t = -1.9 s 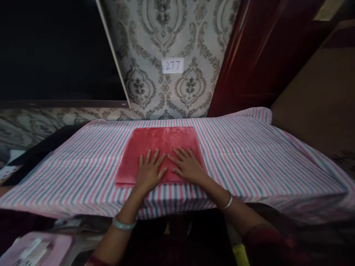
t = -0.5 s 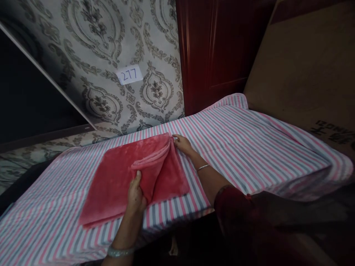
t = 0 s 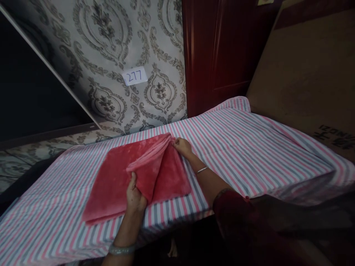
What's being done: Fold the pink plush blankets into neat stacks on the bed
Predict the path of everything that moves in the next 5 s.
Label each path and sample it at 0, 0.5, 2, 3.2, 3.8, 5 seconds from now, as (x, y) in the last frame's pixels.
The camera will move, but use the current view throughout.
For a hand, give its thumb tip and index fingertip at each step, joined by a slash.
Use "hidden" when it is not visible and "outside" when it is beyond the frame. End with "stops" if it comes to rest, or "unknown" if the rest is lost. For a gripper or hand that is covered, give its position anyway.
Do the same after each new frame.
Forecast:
left hand: (135, 173)/(140, 165) (138, 175)/(144, 165) (176, 194)/(176, 173) (117, 199)/(114, 184) (108, 209)/(111, 192) (97, 200)/(92, 189)
right hand: (173, 143)/(174, 144) (173, 140)/(175, 135) (175, 136)/(175, 132) (160, 187)/(155, 172) (178, 204)/(171, 182) (137, 181)/(133, 167)

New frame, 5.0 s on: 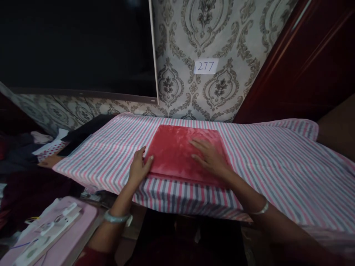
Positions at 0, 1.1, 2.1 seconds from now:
left hand: (152, 155)/(146, 146) (165, 169)/(167, 158) (164, 160)/(163, 150)
right hand: (192, 153)/(188, 142) (158, 139)/(158, 131) (213, 162)/(211, 151)

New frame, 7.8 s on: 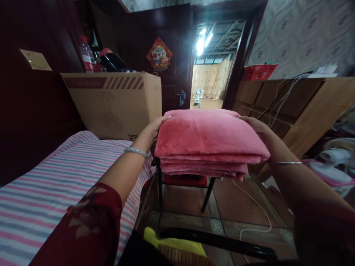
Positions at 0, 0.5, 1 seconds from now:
left hand: (172, 118)/(173, 121) (161, 120)/(161, 122) (143, 157)/(144, 157)

